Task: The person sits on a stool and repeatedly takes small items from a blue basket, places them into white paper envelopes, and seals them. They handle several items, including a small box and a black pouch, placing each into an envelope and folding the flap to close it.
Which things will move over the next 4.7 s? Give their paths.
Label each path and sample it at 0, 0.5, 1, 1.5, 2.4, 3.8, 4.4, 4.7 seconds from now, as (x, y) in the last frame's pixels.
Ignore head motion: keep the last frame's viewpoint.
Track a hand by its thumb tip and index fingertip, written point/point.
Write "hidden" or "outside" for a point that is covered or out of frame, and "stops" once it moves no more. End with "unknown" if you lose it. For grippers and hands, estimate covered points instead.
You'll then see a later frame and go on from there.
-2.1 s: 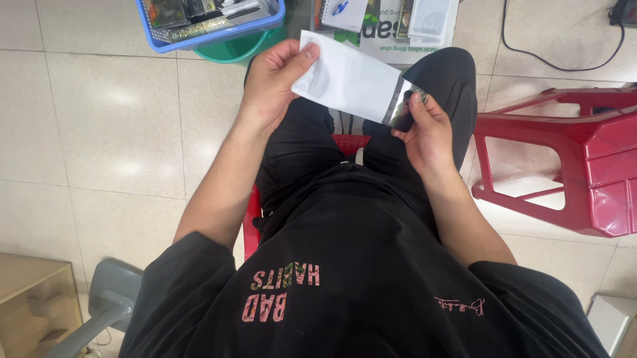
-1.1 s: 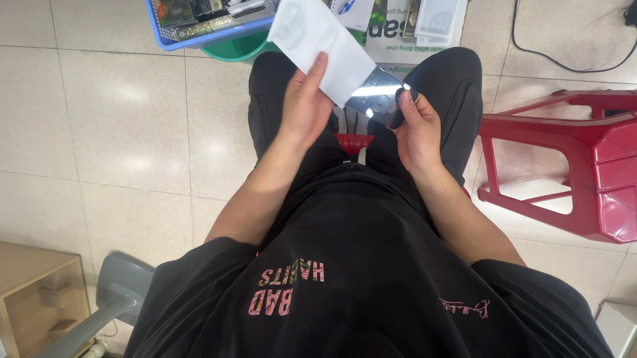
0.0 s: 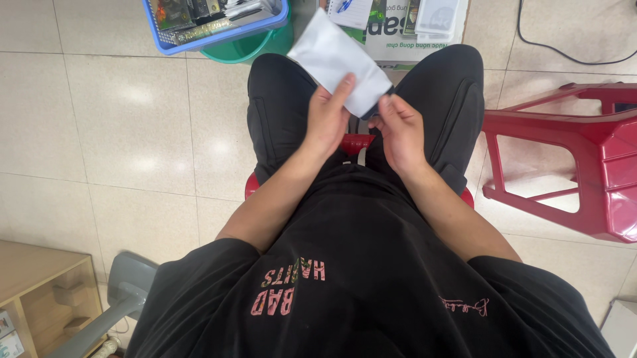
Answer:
white paper envelope: (338, 62) (332, 67) (382, 40) outside outside outside stops
white paper envelope: (437, 14) (437, 14) (437, 14) (437, 14) (437, 14) (409, 6) (359, 105) (362, 118)
left hand: (354, 80)/(355, 73) (349, 84)/(350, 74) (346, 81)/(349, 78) (365, 15)/(363, 23) (409, 34)/(398, 40) (370, 49)/(356, 44) (375, 103)/(371, 95) (379, 121)/(373, 114)
right hand: (385, 104)/(378, 104) (398, 94)/(381, 86) (436, 19)/(431, 24) (379, 23)/(387, 16) (388, 21)/outside (409, 4)/outside (380, 68)/(382, 57) (379, 102)/(379, 98)

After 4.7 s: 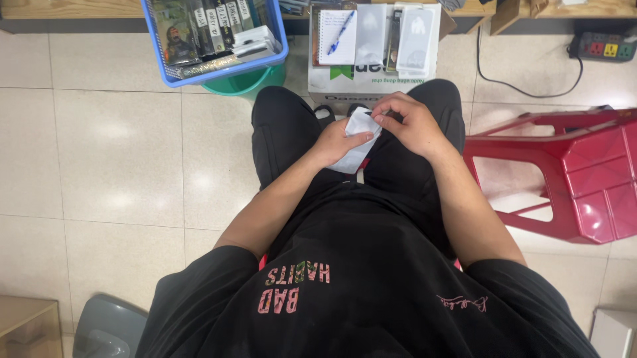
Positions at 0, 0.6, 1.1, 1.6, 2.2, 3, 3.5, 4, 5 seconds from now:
white paper envelope: (355, 141) (364, 139) (386, 114) (349, 101) (359, 136) (354, 140) (355, 141) (356, 138) (345, 162)
black glass screen protector: hidden hidden hidden hidden (402, 96) (388, 98) (387, 98) (415, 66) (352, 127)
left hand: (376, 140)/(369, 135) (378, 152)/(373, 139) (362, 124)/(360, 114) (317, 91)/(321, 96) (351, 124)/(379, 127) (364, 144)/(376, 141) (365, 146)/(377, 144) (364, 143)/(378, 139) (340, 102)/(367, 113)
right hand: (377, 123)/(377, 119) (383, 127)/(386, 123) (426, 100)/(429, 101) (419, 102)/(418, 105) (390, 112)/(395, 110) (395, 106)/(390, 100) (390, 110)/(395, 101) (447, 45)/(455, 41) (340, 132)/(355, 77)

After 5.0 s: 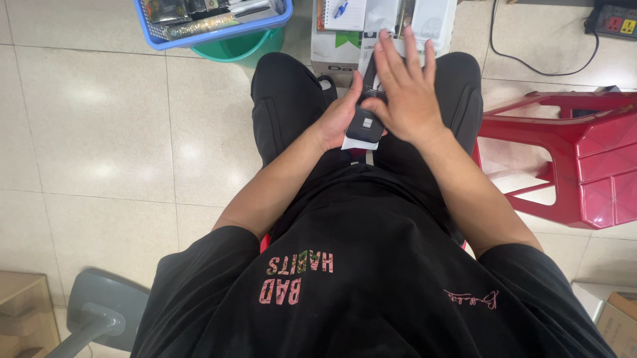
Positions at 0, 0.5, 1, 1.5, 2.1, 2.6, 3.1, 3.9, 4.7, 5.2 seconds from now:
white paper envelope: (358, 142) (314, 44) (300, 28) (362, 136) (320, 41) (329, 29) (354, 26) (355, 75) (294, 42) (308, 33)
black glass screen protector: (369, 104) (342, 68) (325, 64) (359, 86) (349, 72) (358, 63) (371, 55) (394, 67) (332, 78) (337, 68)
left hand: (360, 76)/(384, 89) (314, 63)/(363, 67) (296, 61)/(345, 54) (341, 69)/(370, 81) (325, 62)/(369, 68) (343, 55)/(376, 58) (360, 44)/(389, 53) (359, 62)/(378, 62) (295, 62)/(337, 45) (309, 61)/(357, 48)
right hand: (356, 110)/(378, 48) (336, 172)/(336, 116) (331, 153)/(342, 100) (355, 121)/(360, 59) (358, 174)/(350, 116) (348, 137)/(355, 66) (358, 120)/(368, 47) (394, 82)/(408, 64) (353, 147)/(359, 97) (336, 158)/(334, 99)

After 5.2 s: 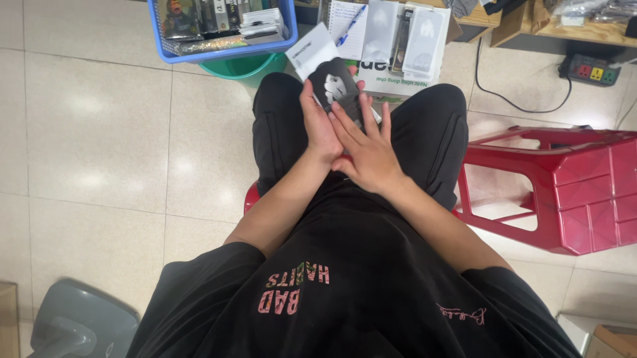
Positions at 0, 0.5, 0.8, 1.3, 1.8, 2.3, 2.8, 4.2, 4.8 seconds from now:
white paper envelope: (313, 60) (336, 60) (368, 75) (373, 111) (358, 121) (365, 117) (360, 110) (368, 126) (374, 127)
black glass screen protector: (336, 92) (353, 100) (369, 124) (405, 121) (452, 70) (451, 87) (455, 90) (445, 101) (432, 104)
left hand: (312, 85)/(355, 76) (323, 81)/(352, 80) (347, 96)/(369, 100) (371, 113)/(383, 117) (363, 119)/(367, 101) (364, 121)/(372, 109) (358, 116)/(363, 99) (369, 125)/(379, 113) (375, 134)/(383, 125)
right hand: (332, 173)/(332, 119) (339, 159)/(345, 95) (366, 120)/(393, 69) (411, 114)/(430, 91) (479, 128)/(485, 90) (492, 92)/(478, 103) (494, 95)/(484, 104) (469, 97)/(474, 110) (448, 103)/(468, 118)

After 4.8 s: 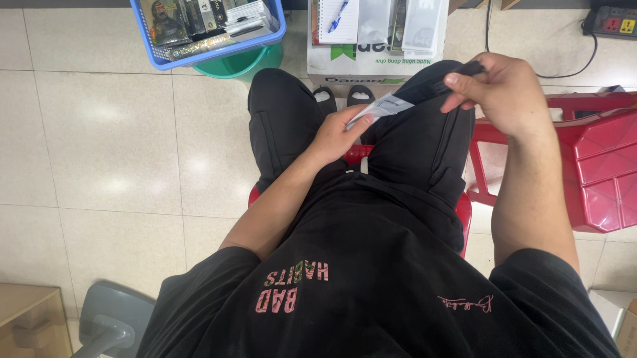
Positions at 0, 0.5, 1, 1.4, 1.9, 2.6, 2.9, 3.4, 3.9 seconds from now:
white paper envelope: (370, 114) (367, 115) (375, 128) (379, 123) (377, 129) (365, 130) (365, 123) (370, 129) (357, 94)
black glass screen protector: (428, 86) (408, 79) (400, 93) (393, 104) (388, 97) (380, 80) hidden hidden hidden
left hand: (372, 121)/(380, 111) (371, 121)/(378, 116) (379, 135)/(379, 141) (379, 132)/(382, 136) (390, 120)/(396, 117) (384, 103)/(385, 99) (377, 94)/(381, 86) (382, 127)/(392, 125) (364, 73)/(364, 72)
right hand: (446, 82)/(468, 98) (411, 80)/(431, 58) (392, 128)/(384, 94) (398, 116)/(411, 111) (391, 109)/(411, 103) (388, 92)/(381, 74) (384, 108)/(381, 63) (394, 97)/(391, 80) (373, 101)/(372, 95)

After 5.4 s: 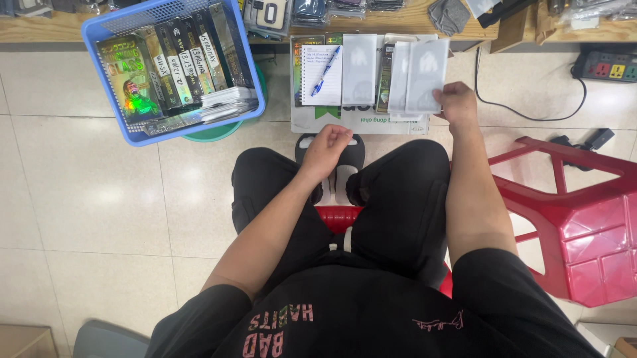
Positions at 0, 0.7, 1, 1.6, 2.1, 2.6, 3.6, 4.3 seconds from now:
white paper envelope: (426, 77) (362, 227) (358, 284) (361, 327) (361, 322) (353, 330) (353, 324) (349, 317)
screen protector in translucent sleeve: hidden hidden (372, 249) (374, 307) (383, 290) (372, 309) (384, 314) (370, 305)
left hand: (354, 136)/(349, 136) (382, 225)/(382, 227) (376, 272)/(372, 268) (377, 323)/(382, 291) (375, 339)/(384, 319) (360, 326)/(373, 285) (373, 316)/(381, 297) (365, 308)/(372, 290)
right hand: (433, 91)/(444, 88) (373, 241)/(376, 231) (400, 266)/(407, 242) (379, 334)/(380, 330) (402, 296)/(400, 284) (384, 311)/(385, 308) (406, 322)/(408, 328) (391, 333)/(389, 331)

